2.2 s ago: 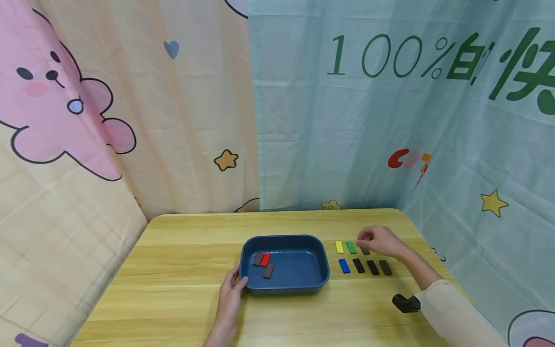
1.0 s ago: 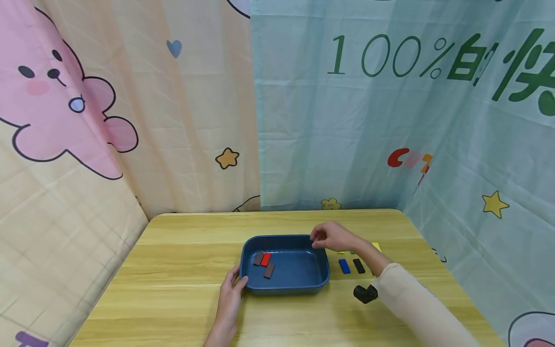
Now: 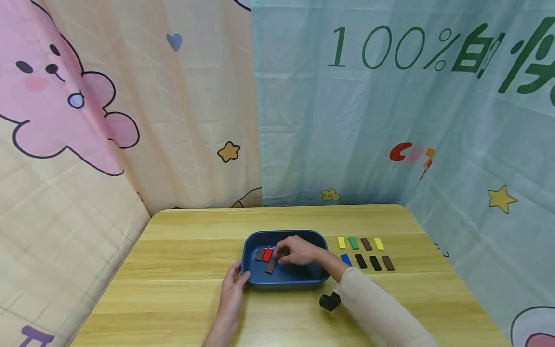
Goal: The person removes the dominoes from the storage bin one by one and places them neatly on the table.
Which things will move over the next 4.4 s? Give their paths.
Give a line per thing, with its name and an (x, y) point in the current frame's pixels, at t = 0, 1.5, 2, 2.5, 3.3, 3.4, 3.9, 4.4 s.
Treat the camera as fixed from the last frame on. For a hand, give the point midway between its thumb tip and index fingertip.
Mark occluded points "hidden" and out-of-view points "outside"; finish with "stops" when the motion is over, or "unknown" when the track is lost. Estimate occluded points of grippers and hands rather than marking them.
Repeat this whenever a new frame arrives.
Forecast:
brown domino: (271, 266) (281, 248) (283, 246) (293, 243) (326, 245) (331, 249) (349, 266) (353, 283)
right hand: (275, 262) (278, 255) (283, 252) (295, 248) (327, 253) (331, 255) (350, 272) (354, 289)

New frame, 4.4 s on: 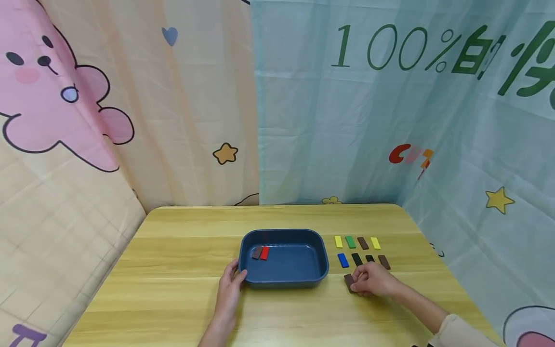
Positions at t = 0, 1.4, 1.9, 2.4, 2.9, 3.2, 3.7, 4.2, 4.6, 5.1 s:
right hand: (351, 289) (354, 274) (340, 246) (316, 236) (288, 233) (275, 245) (263, 256) (263, 261) (265, 261) (268, 260)

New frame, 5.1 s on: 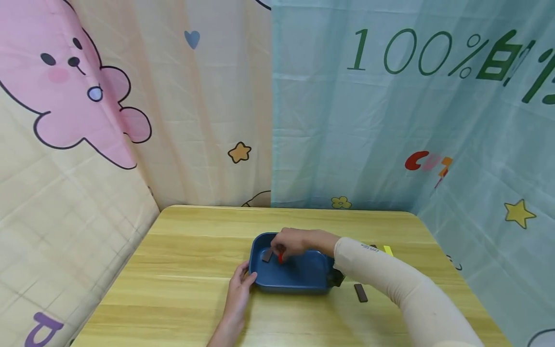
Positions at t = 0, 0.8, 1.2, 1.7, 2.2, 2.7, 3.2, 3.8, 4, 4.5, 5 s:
red domino: (281, 255) (296, 251) (302, 251) (310, 251) (323, 252) (335, 255) (344, 258) (361, 272) (366, 278) (376, 292) (378, 293)
right hand: (279, 261) (290, 253) (295, 253) (305, 251) (319, 252) (330, 254) (340, 257) (357, 270) (362, 276) (371, 290) (374, 292)

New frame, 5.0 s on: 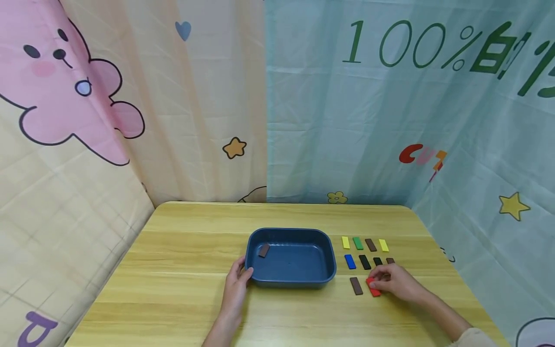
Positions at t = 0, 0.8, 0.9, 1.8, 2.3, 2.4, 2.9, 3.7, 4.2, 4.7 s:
right hand: (369, 285) (369, 274) (368, 270) (343, 245) (320, 238) (315, 238) (297, 242) (277, 251) (267, 251) (266, 254)

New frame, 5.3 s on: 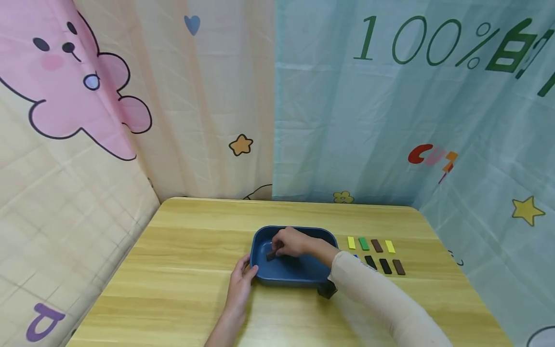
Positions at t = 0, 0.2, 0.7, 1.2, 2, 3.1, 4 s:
brown domino: (271, 254) (273, 251) (279, 246) (285, 242) (308, 239) (333, 243) (365, 246)
right hand: (273, 256) (275, 251) (280, 249) (286, 247) (309, 245) (335, 248) (366, 252)

